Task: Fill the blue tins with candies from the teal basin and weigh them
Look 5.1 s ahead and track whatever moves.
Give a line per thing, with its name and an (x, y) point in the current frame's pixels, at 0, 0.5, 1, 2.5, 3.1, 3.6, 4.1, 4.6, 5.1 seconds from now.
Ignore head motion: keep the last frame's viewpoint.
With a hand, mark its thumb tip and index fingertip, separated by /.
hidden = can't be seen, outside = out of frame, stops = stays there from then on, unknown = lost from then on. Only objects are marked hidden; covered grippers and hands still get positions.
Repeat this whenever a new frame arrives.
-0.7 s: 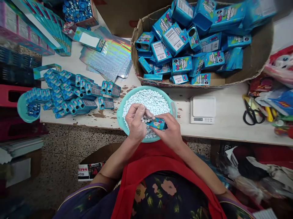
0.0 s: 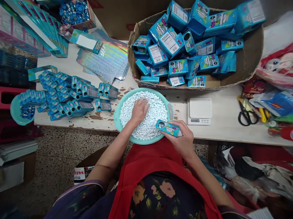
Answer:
blue candy tin: (168, 128) (165, 126) (149, 128) (151, 125) (150, 127) (151, 126) (160, 125) (167, 121) (153, 124)
handful of white candies: hidden hidden (135, 120) (141, 124) (138, 121) (143, 123) hidden hidden hidden
left hand: (148, 104)/(149, 102) (148, 107)/(147, 110) (129, 110)/(129, 108) (137, 106)/(139, 111) (130, 105)/(134, 110) (135, 110)/(138, 115) (128, 106)/(134, 105) (155, 109)/(152, 114) (132, 102)/(137, 115)
right hand: (163, 130)/(168, 123) (160, 129)/(165, 122) (145, 129)/(148, 122) (144, 129)/(148, 119) (144, 132)/(147, 120) (145, 132)/(149, 120) (154, 131)/(159, 118) (163, 128)/(168, 117) (147, 129)/(150, 118)

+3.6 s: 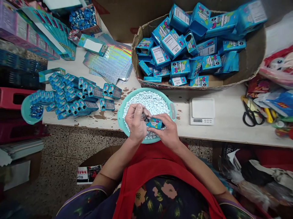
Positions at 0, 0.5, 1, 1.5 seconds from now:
blue candy tin: (154, 123) (163, 122) (170, 118) (156, 121)
left hand: (139, 105)/(142, 111) (132, 103)/(138, 102) (158, 107)/(154, 112) (136, 98)/(141, 112)
right hand: (148, 128)/(152, 117) (157, 127)/(161, 115) (166, 125)/(170, 114) (150, 126)/(153, 115)

